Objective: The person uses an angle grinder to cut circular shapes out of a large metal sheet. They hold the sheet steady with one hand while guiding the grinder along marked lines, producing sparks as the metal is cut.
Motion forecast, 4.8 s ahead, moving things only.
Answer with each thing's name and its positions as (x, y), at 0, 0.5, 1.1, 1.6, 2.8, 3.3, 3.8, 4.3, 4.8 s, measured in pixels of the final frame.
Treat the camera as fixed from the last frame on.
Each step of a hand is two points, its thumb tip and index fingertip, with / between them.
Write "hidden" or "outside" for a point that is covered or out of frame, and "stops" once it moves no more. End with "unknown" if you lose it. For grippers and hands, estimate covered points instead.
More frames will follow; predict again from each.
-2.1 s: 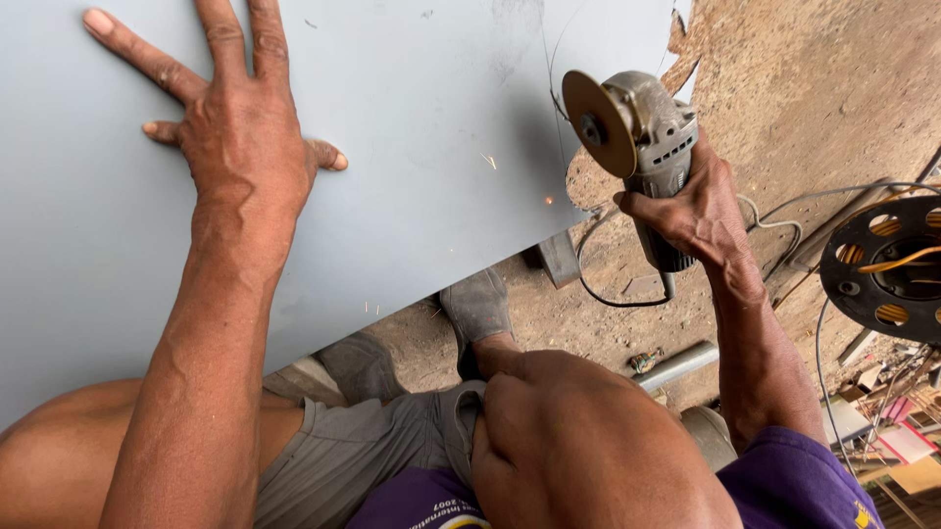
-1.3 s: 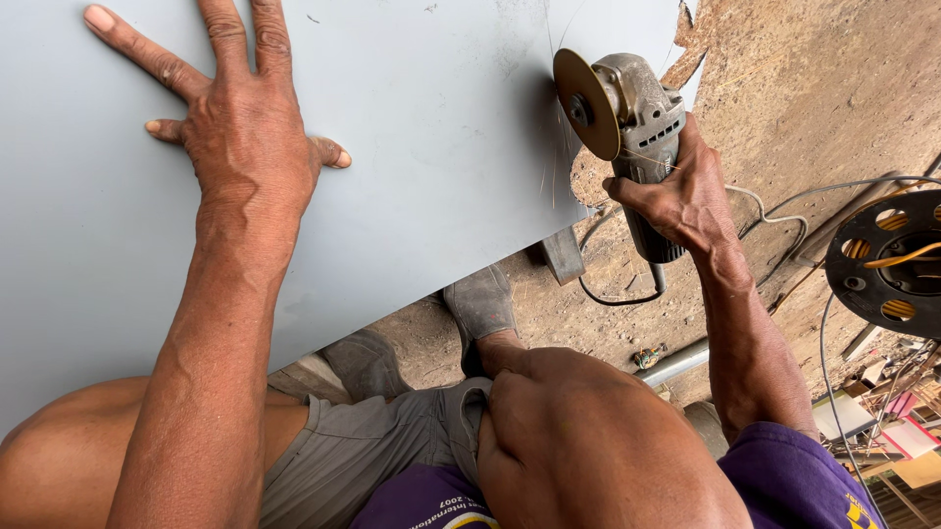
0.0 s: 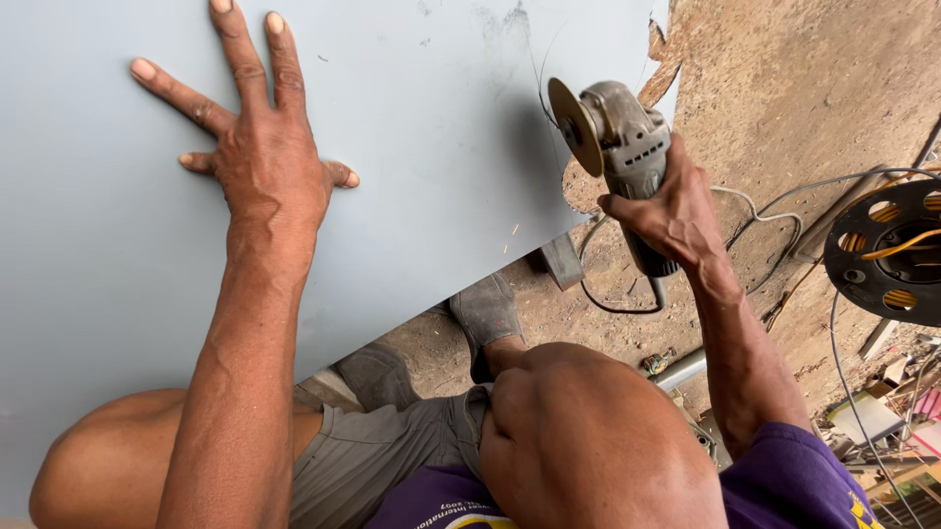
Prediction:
angle grinder: (632, 156) (621, 158) (626, 142) (621, 140) (639, 141) (634, 137) (632, 136) (651, 139) (645, 139)
left hand: (338, 168)/(283, 21) (338, 167)/(283, 20) (345, 177)/(284, 34) (337, 171)/(283, 17) (343, 168)/(295, 8) (343, 165)/(297, 5) (340, 163)/(294, 4) stops
right hand: (618, 194)/(651, 141) (593, 204)/(630, 147) (600, 191)/(639, 133) (597, 185)/(632, 128) (618, 190)/(654, 131) (606, 187)/(646, 128) (611, 188)/(644, 126) (637, 178)/(677, 129) (630, 185)/(665, 131)

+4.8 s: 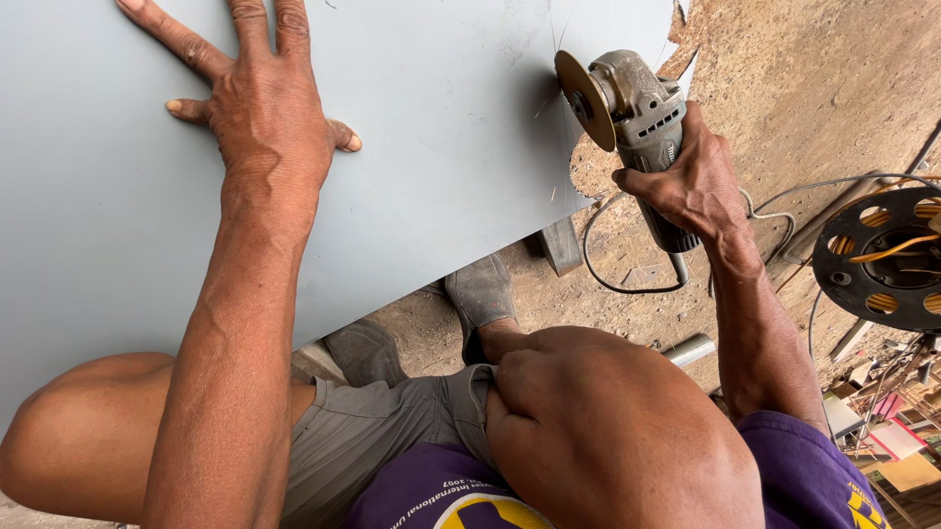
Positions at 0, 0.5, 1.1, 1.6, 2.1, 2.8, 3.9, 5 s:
angle grinder: (648, 129) (647, 122) (638, 137) (633, 126) (618, 126) (619, 145) (601, 163) (579, 146)
left hand: (332, 135)/outside (338, 134)/outside (345, 131)/outside (345, 133)/outside (328, 136)/outside (316, 143)/outside (313, 149)/outside (321, 134)/outside
right hand: (630, 175)/(668, 122) (622, 170)/(665, 115) (603, 187)/(641, 125) (604, 175)/(646, 115) (591, 168)/(633, 118) (582, 187)/(619, 123) (567, 204)/(604, 153) (537, 177)/(576, 135)

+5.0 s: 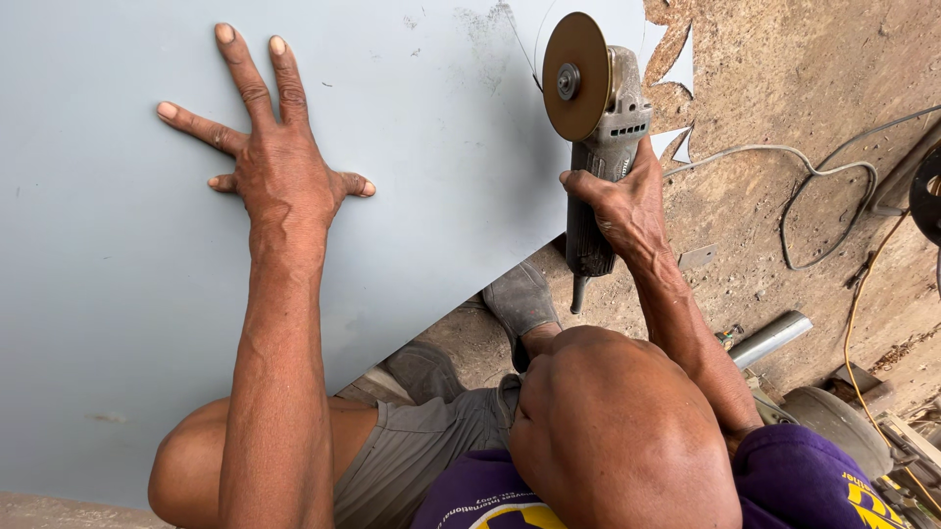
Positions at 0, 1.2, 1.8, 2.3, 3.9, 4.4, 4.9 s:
angle grinder: (607, 140) (618, 142) (617, 141) (617, 138) (848, 211) (715, 160) (628, 127)
left hand: (366, 180)/(275, 39) (378, 183)/(295, 45) (376, 185)/(295, 48) (376, 183)/(294, 46) (367, 137)/outside (392, 116)/outside (380, 151)/outside
right hand: (569, 179)/(604, 129) (582, 183)/(616, 134) (579, 184)/(614, 128) (580, 182)/(616, 124) (801, 195)/(923, 118) unknown

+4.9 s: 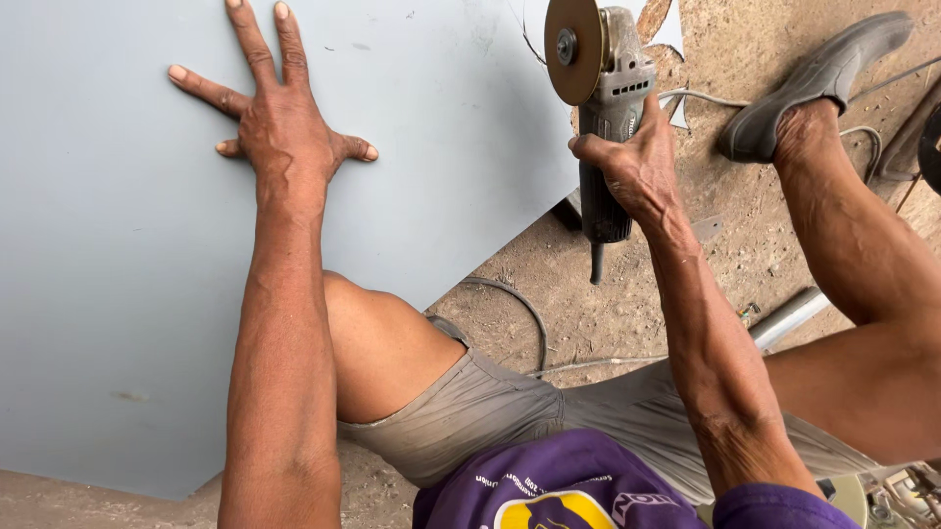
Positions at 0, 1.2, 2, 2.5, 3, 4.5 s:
angle grinder: (613, 100) (588, 98) (603, 89) (596, 101) (582, 88) (606, 98)
left hand: (372, 149)/(275, 1) (361, 161)/(253, 14) (370, 148)/outside (363, 161)/(257, 21) (361, 158)/(256, 15) (369, 160)/(270, 24)
right hand: (580, 146)/(623, 90) (559, 147)/(597, 87) (568, 138)/(632, 76) (566, 149)/(609, 87) (554, 141)/(592, 86) (575, 142)/(620, 86)

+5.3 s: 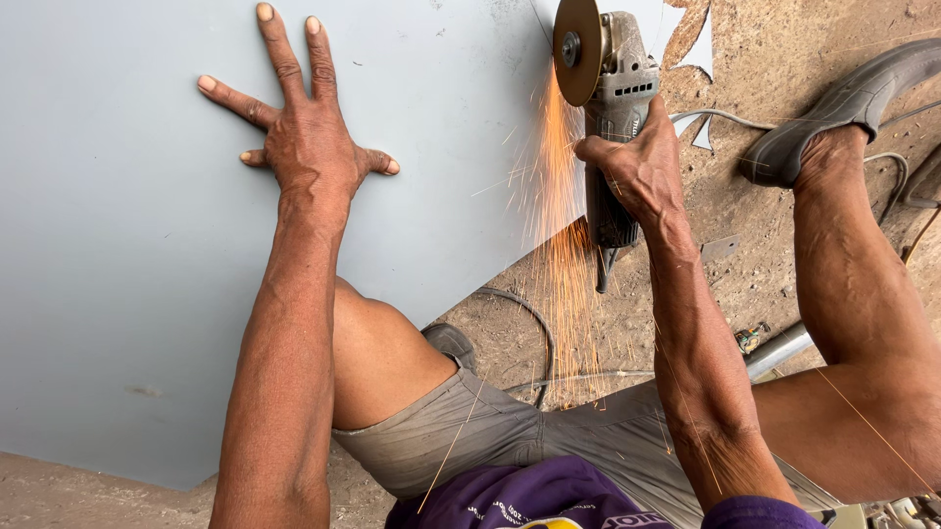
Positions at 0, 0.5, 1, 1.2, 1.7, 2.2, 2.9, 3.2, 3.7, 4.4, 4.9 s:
angle grinder: (617, 101) (610, 120) (621, 115) (609, 109) (612, 102) (610, 103) (627, 105) (610, 103) (624, 114) (626, 116) (622, 109)
left hand: (393, 162)/(310, 20) (391, 170)/(316, 26) (400, 179)/(318, 48) (392, 175)/(309, 41) (395, 171)/(314, 33) (398, 168)/(319, 25) (402, 172)/(322, 41) (394, 167)/(313, 30) (398, 174)/(314, 38) (394, 174)/(311, 41) (389, 178)/(302, 44)
right hand: (580, 153)/(643, 93) (576, 165)/(655, 113) (586, 159)/(653, 100) (581, 160)/(619, 111) (582, 153)/(628, 109) (573, 150)/(621, 102) (594, 156)/(639, 106) (577, 154)/(626, 106) (587, 162)/(647, 103) (603, 169)/(646, 117) (601, 159)/(645, 111)

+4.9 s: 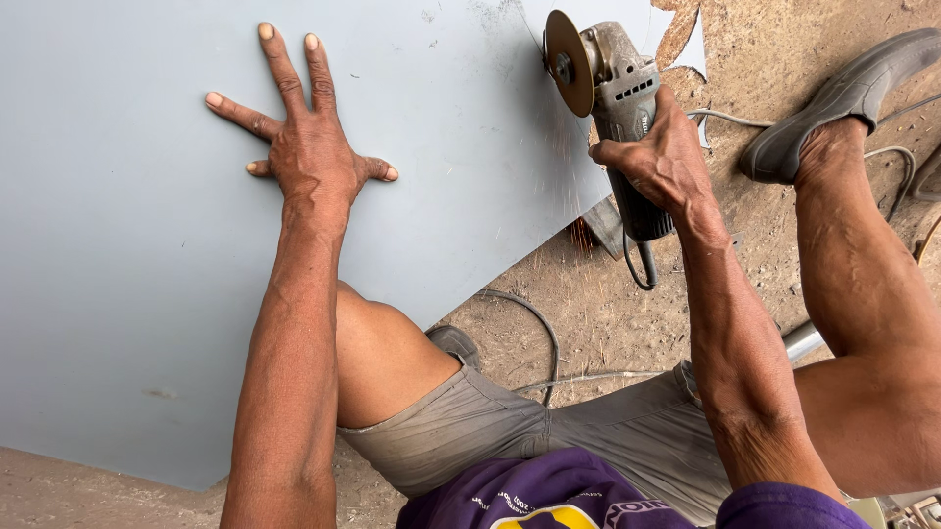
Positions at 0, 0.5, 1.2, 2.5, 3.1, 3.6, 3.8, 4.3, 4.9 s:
angle grinder: (625, 104) (634, 117) (617, 98) (631, 110) (646, 115) (638, 119) (640, 114) (638, 107) (624, 102)
left hand: (393, 170)/(307, 38) (391, 171)/(304, 36) (389, 174)/(296, 45) (397, 174)/(308, 42) (404, 171)/(318, 34) (396, 169)/(307, 30) (398, 170)/(311, 36) (398, 169)/(312, 32) (401, 161)/(305, 3)
right hand: (602, 155)/(648, 107) (605, 167)/(641, 108) (594, 150)/(627, 91) (611, 157)/(647, 112) (614, 159)/(664, 103) (622, 158)/(658, 118) (630, 155)/(661, 117) (617, 153)/(658, 109) (611, 149)/(652, 98)

